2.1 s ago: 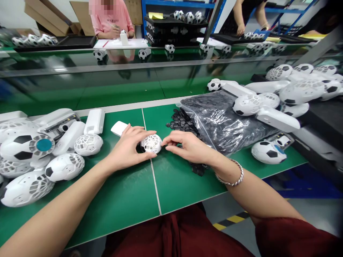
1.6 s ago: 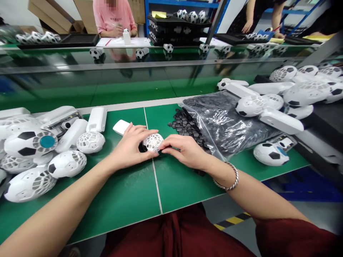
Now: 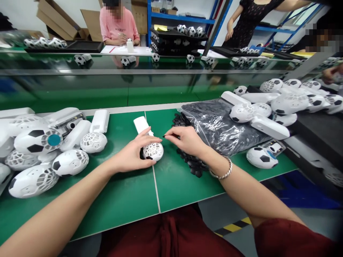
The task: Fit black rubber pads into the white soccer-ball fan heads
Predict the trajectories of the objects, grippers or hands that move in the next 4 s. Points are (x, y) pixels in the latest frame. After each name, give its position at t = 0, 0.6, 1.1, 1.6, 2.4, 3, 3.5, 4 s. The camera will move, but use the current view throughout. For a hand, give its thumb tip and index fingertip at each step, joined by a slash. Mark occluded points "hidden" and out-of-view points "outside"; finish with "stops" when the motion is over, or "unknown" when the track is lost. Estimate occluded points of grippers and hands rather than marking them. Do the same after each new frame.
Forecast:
white soccer-ball handheld fan: (151, 146) (151, 146) (152, 145) (154, 146) (142, 148) (143, 147) (143, 147) (139, 85)
black rubber pad: (164, 136) (157, 155) (159, 155) (157, 157) hidden hidden hidden hidden
black rubber pad: hidden hidden hidden hidden (158, 147) (152, 151) (150, 154) hidden
left hand: (154, 161)/(162, 142) (160, 160)/(162, 146) (159, 158)/(162, 147) (159, 162)/(160, 148) (142, 161)/(152, 145) (150, 160)/(152, 145) (149, 157)/(152, 148) (145, 96)/(142, 90)
right hand: (166, 136)/(165, 137) (162, 155)/(158, 156) (159, 155)/(162, 151) (175, 125)/(174, 126) (160, 148)/(155, 145) (154, 152)/(153, 152) (149, 153)/(155, 151) (183, 139)/(180, 136)

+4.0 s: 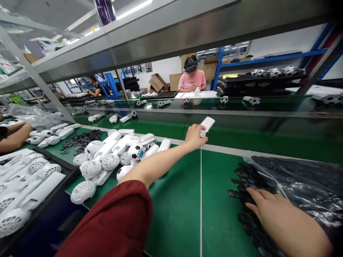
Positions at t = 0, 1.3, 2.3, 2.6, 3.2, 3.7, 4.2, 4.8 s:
white soccer-ball handheld fan: (204, 129) outside stops
white soccer-ball handheld fan: (163, 147) (194, 185) (200, 185) (197, 185) (195, 185) (194, 182) stops
black rubber pad: hidden (232, 183) (208, 195) (204, 195) (196, 193) (192, 188) hidden hidden
black rubber pad: hidden hidden hidden (235, 192) (227, 190) (209, 199) (207, 200) (205, 196)
left hand: (206, 136)/(204, 130) (200, 212)/(208, 181) (208, 198)/(211, 178) (199, 194)/(206, 176) (190, 185)/(210, 180) (189, 188)/(208, 177) (199, 199)/(208, 177) (206, 204)/(208, 178)
right hand: (251, 201)/(246, 195) (234, 185)/(227, 182) (206, 198)/(215, 186) (236, 187)/(236, 189) (228, 192)/(229, 191) (210, 200)/(209, 201) (211, 201)/(208, 199) (207, 197)/(207, 198)

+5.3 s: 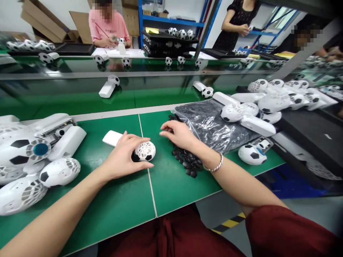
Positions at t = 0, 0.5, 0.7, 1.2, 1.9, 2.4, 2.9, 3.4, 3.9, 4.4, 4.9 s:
white soccer-ball handheld fan: (140, 149) (137, 148) (134, 148) (135, 148) (136, 148) (138, 145) (137, 146) (134, 149) (134, 148) (137, 146) (125, 99)
black rubber pad: hidden hidden (154, 141) (149, 152) (146, 153) (139, 156) hidden hidden hidden hidden hidden
black rubber pad: hidden hidden hidden hidden hidden hidden (155, 141) (146, 151) (143, 153) (144, 151) hidden
left hand: (150, 162)/(150, 141) (147, 162)/(152, 144) (139, 159)/(148, 142) (145, 160)/(149, 142) (147, 156)/(150, 146) (141, 160)/(144, 142) (135, 159)/(145, 143) (134, 160)/(145, 146) (143, 158)/(145, 145) (143, 154)/(145, 145) (135, 110)/(129, 99)
right hand: (160, 134)/(161, 132) (168, 130)/(163, 129) (157, 141)/(152, 141) (150, 153)/(150, 152) (147, 151)/(153, 147) (170, 137)/(169, 138) (158, 141)/(155, 142) (148, 152)/(147, 152) (145, 151)/(144, 152) (143, 152)/(147, 150) (147, 156)/(147, 154)

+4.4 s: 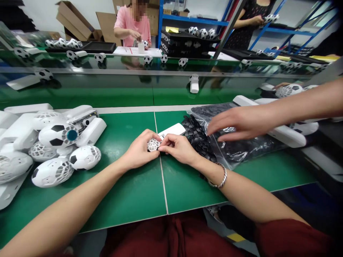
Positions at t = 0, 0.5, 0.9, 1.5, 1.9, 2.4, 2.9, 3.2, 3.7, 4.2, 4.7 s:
white soccer-ball handheld fan: (158, 142) (145, 96) (140, 100) stops
white soccer-ball fan with blue cap: (63, 133) (63, 133) (63, 133) (151, 148) (153, 147) (160, 162) (153, 146) (154, 145) (155, 146) (158, 149) (154, 149)
black rubber pad: hidden hidden hidden (178, 142) (179, 142) (177, 145) (170, 149) (161, 152) (161, 152) (157, 156) (150, 155)
black rubber pad: hidden hidden hidden hidden hidden hidden hidden hidden hidden (180, 147) (167, 157)
left hand: (158, 151)/(160, 142) (152, 108)/(147, 97) (95, 163)/(118, 142) (162, 165)/(156, 140) (156, 157)/(156, 135) (159, 172)/(172, 158) (156, 152)/(159, 131) (162, 155)/(160, 133) (161, 154)/(161, 134) (150, 152)/(166, 139) (148, 153)/(163, 137)
right hand: (158, 149)/(161, 147) (162, 153)/(162, 152) (195, 149)/(185, 144) (183, 148)/(182, 149) (184, 144)/(179, 144) (178, 145)/(177, 147) (173, 149)/(169, 150) (162, 153)/(163, 154) (167, 148)/(166, 135) (182, 150)/(180, 148) (170, 157)/(165, 158)

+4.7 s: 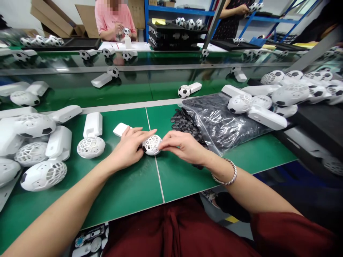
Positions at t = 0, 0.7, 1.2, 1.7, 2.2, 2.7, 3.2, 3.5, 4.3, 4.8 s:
white soccer-ball fan with blue cap: (147, 143) (149, 143) (150, 142) (147, 144) (149, 144) (147, 139) (138, 142) (134, 141) (158, 73) (185, 82)
white soccer-ball handheld fan: (29, 95) (29, 95) (29, 95) (29, 95) (29, 95) (29, 95) (29, 95) (29, 95) (29, 95) (136, 84)
black rubber pad: (160, 149) (156, 150) (151, 153) hidden hidden hidden hidden hidden hidden hidden
black rubber pad: hidden hidden hidden (159, 149) (157, 152) (145, 149) hidden hidden hidden hidden
black rubber pad: hidden hidden hidden hidden hidden (174, 139) (149, 146) (144, 147) hidden hidden
left hand: (142, 147)/(155, 131) (157, 154)/(156, 136) (155, 157)/(155, 135) (156, 159)/(157, 140) (158, 156)/(158, 145) (147, 153)/(151, 136) (141, 154)/(148, 137) (147, 152)/(148, 139) (162, 92)/(160, 84) (142, 91)/(140, 87)
right hand: (163, 149)/(158, 150) (158, 146)/(158, 133) (171, 135)/(171, 137) (160, 150)/(160, 150) (159, 143)/(165, 142) (174, 140)/(174, 141) (154, 145)/(149, 148) (146, 148)/(147, 146) (174, 139)/(172, 132) (180, 134)/(177, 136)

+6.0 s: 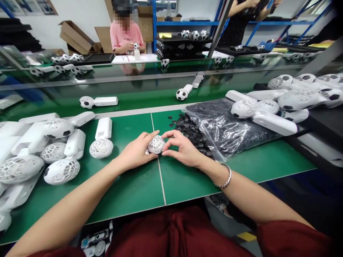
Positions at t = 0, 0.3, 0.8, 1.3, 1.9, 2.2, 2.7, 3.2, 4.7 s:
white soccer-ball handheld fan: (152, 146) (150, 145) (153, 146) (153, 147) (148, 144) (148, 144) (144, 147) (137, 148) (140, 145)
black rubber pad: (161, 153) (157, 152) (158, 152) (152, 154) hidden hidden hidden hidden hidden
left hand: (159, 154)/(159, 131) (161, 155)/(160, 134) (157, 155)/(156, 136) (145, 150)/(161, 138) (161, 157)/(158, 137) (160, 155)/(158, 138) (160, 156)/(159, 138) (160, 156)/(159, 139) (153, 158)/(156, 146)
right hand: (163, 153)/(164, 152) (158, 153)/(162, 148) (175, 131)/(176, 132) (175, 137)/(173, 139) (161, 152)/(161, 153) (158, 154)/(165, 149) (157, 150)/(162, 148) (163, 139)/(165, 139) (152, 154)/(151, 154)

